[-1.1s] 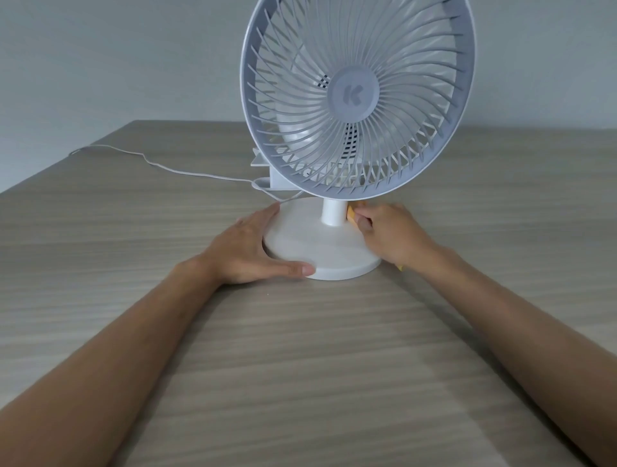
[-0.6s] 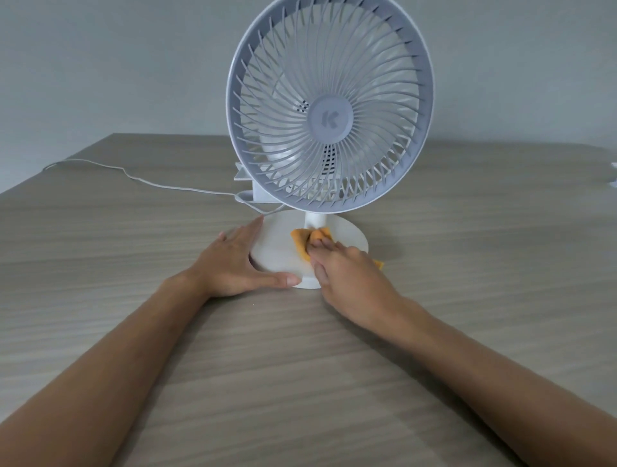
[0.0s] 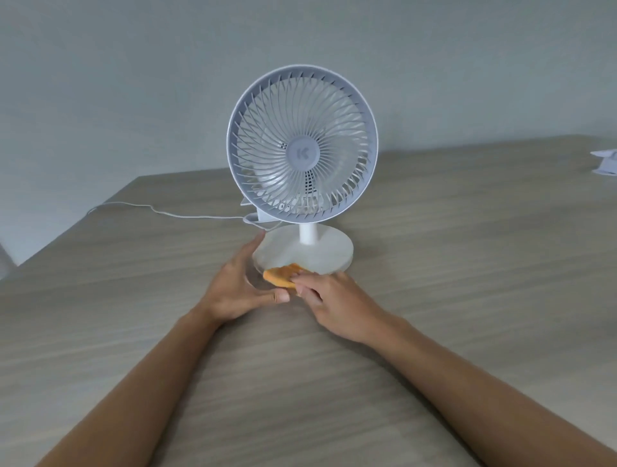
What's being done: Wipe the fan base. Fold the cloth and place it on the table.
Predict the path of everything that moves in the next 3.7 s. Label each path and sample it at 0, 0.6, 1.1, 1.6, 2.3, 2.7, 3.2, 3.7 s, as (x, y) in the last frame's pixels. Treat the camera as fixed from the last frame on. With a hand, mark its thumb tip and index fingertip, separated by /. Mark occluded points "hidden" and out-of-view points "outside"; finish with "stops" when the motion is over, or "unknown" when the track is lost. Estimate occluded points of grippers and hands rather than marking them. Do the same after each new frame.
orange cloth: (289, 276) (270, 296) (290, 334) (296, 329) (221, 289) (173, 380) (206, 352) (201, 344)
left hand: (291, 299)/(268, 233) (278, 325)/(244, 265) (270, 326)/(262, 305) (261, 306)/(253, 300) (172, 246)/(167, 246) (83, 403)/(109, 379) (203, 349)/(185, 314) (195, 342)/(177, 309)
right hand: (303, 286)/(297, 291) (273, 314)/(255, 302) (311, 319)/(293, 308) (319, 318)/(319, 314) (250, 246)/(258, 242) (231, 369)/(231, 335) (218, 348)/(233, 311) (220, 338)/(230, 306)

